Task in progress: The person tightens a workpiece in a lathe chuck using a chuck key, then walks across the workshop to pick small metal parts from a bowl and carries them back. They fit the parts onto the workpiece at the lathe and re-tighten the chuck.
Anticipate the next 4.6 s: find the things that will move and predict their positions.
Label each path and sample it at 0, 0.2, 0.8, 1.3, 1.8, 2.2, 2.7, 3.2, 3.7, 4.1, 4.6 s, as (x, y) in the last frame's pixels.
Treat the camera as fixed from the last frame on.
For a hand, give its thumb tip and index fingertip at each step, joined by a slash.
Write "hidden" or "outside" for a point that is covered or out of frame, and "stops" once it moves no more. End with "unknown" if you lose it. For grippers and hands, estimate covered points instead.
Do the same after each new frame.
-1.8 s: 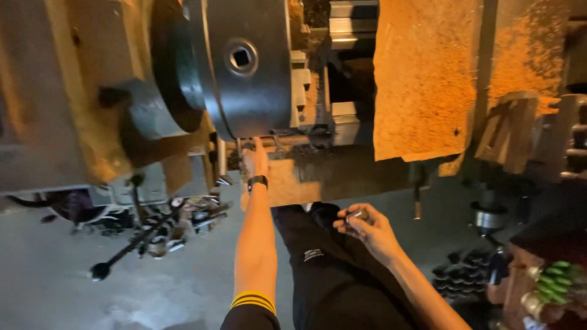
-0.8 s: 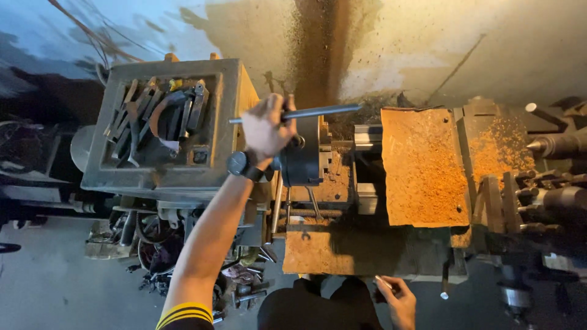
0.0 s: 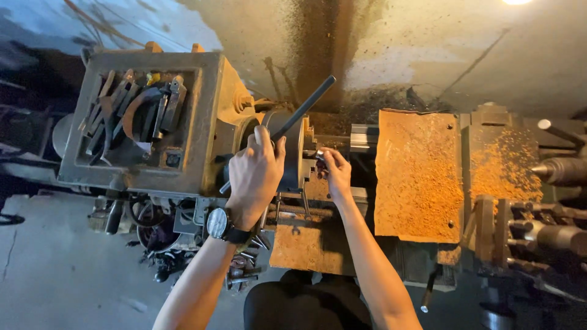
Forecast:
T-handle chuck key: (277, 138) (278, 136) (240, 144) (255, 138) (256, 147) (255, 136) (259, 134) (277, 178) (285, 197) (295, 196) (286, 211)
small cylindrical metal workpiece: (319, 155) (312, 154) (311, 153) (308, 150) (310, 154) (310, 155) hidden hidden hidden hidden hidden
left hand: (283, 138)/(262, 136) (286, 137)/(268, 137) (259, 231)/(261, 203) (257, 64)/(258, 69) (259, 205)/(264, 191) (175, 130)/(189, 121) (212, 139)/(218, 132) (283, 191)/(274, 171) (291, 209)/(284, 207) (291, 210)/(291, 207) (231, 251)/(233, 248)
right hand: (326, 153)/(320, 150) (321, 154)/(318, 149) (314, 153)/(317, 148) (311, 150)/(313, 147) (315, 154)/(317, 149) (315, 148)/(325, 135) (263, 143)/(288, 129) (377, 229)/(373, 208) (357, 251)/(354, 245) (343, 234)/(341, 231) (117, 137)/(137, 129)

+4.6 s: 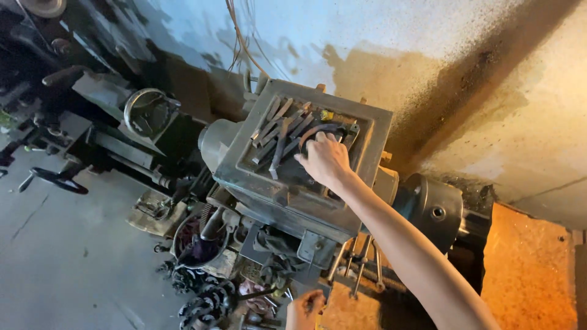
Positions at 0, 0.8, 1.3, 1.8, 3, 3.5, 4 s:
curved strip of emery cloth: (305, 139) (507, 306) (463, 246) (452, 234) (447, 236) stops
left hand: (322, 300)/(321, 296) (373, 288)/(359, 293) (459, 252)/(458, 249) (451, 242)/(457, 242) stops
right hand: (297, 158)/(315, 156) (528, 305)/(533, 309) (477, 236)/(478, 230) (461, 235)/(466, 216) (460, 233)/(460, 222) (463, 235)/(462, 226) (465, 236)/(463, 227)

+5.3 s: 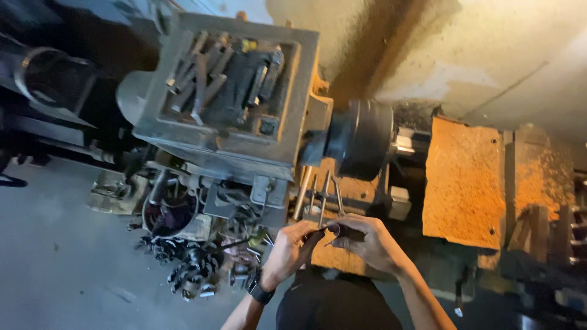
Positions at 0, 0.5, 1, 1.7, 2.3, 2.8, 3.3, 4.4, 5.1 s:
T-handle chuck key: (324, 199) (324, 199) (324, 199) (311, 226) (385, 36) (391, 42) (408, 105) (438, 89) (443, 89)
small cylindrical metal workpiece: (393, 141) (393, 141) (393, 141) (393, 141) (393, 141) (393, 141) (393, 141) (416, 144) (401, 136)
curved strip of emery cloth: (326, 231) (224, 88) (222, 82) stops
round lathe chuck: (367, 139) (367, 139) (367, 139) (367, 139) (367, 139) (359, 138) (377, 128) stops
left hand: (320, 238)/(322, 228) (222, 59)/(215, 59) (335, 214)/(337, 217) (316, 232)/(307, 232) (385, 16)/(376, 29) (410, 53)/(379, 47) (403, 120)/(369, 115) (430, 98)/(403, 107) (436, 96)/(409, 104)
right hand: (334, 246)/(327, 225) (333, 250)/(326, 230) (358, 223)/(353, 222) (408, 197)/(402, 196) (422, 224)/(414, 221) (453, 229)/(444, 227) (568, 53)/(577, 39) (412, 148)/(408, 140) (395, 138)/(390, 136)

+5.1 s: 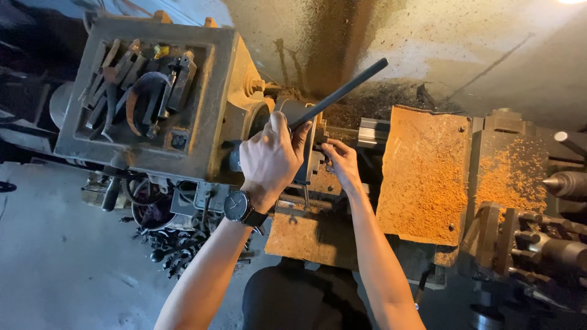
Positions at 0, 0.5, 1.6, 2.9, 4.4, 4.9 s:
T-handle chuck key: (301, 120) (275, 161) (287, 221) (291, 204) stops
curved strip of emery cloth: (131, 103) (131, 103) (131, 103) (135, 106) (340, 164) (336, 155)
left hand: (308, 123)/(282, 132) (286, 153)/(274, 146) (287, 230)/(290, 219) (190, 237)/(192, 233) (344, 170)/(347, 165) (340, 161)/(344, 157)
right hand: (324, 146)/(322, 143) (366, 149)/(338, 144) (297, 243)/(297, 205) (146, 75)/(138, 57) (349, 151)/(353, 144) (336, 157)/(340, 141)

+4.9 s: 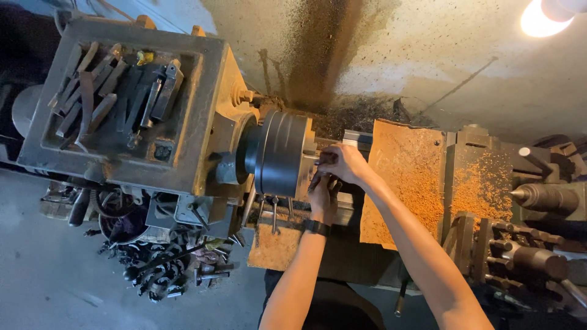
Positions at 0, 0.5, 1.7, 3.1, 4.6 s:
curved strip of emery cloth: (321, 167) (319, 170) (320, 170) (342, 200) (94, 116)
left hand: (325, 173)/(329, 169) (325, 175)/(327, 171) (324, 176)/(326, 168) (338, 208)/(343, 202) (92, 100)/(86, 101)
right hand: (321, 169)/(325, 153) (320, 169)/(320, 153) (322, 170)/(320, 155) (341, 197)/(347, 193) (272, 270)/(270, 253)

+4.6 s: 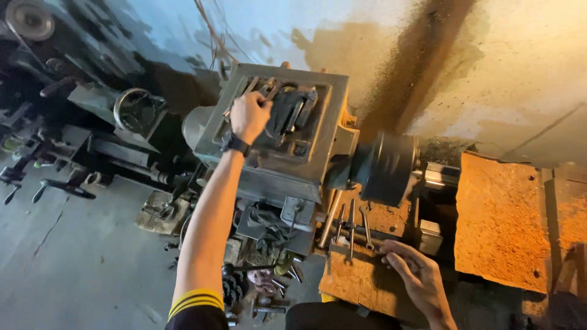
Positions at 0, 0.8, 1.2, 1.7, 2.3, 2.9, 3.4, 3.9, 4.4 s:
T-handle chuck key: (351, 231) (353, 238) (340, 252) (380, 233) (409, 157) (412, 131) (434, 134) (433, 149) (419, 155)
small cylindrical metal workpiece: (417, 174) (417, 174) (417, 174) (417, 174) (417, 174) (417, 174) (415, 174) (469, 213) outside
left hand: (272, 104)/(265, 105) (362, 243)/(357, 246) (349, 259)/(342, 261) (382, 229)/(387, 218) (421, 150)/(409, 144) (421, 140)/(394, 126) (434, 145)/(412, 129) (424, 161)/(411, 138) (437, 257)/(441, 245)
right hand: (395, 255)/(389, 242) (410, 255)/(406, 256) (432, 253)/(426, 252) (438, 256)/(429, 254) (460, 262)/(452, 259) (526, 107)/(537, 100) (423, 175)/(419, 170) (470, 208)/(468, 218) outside

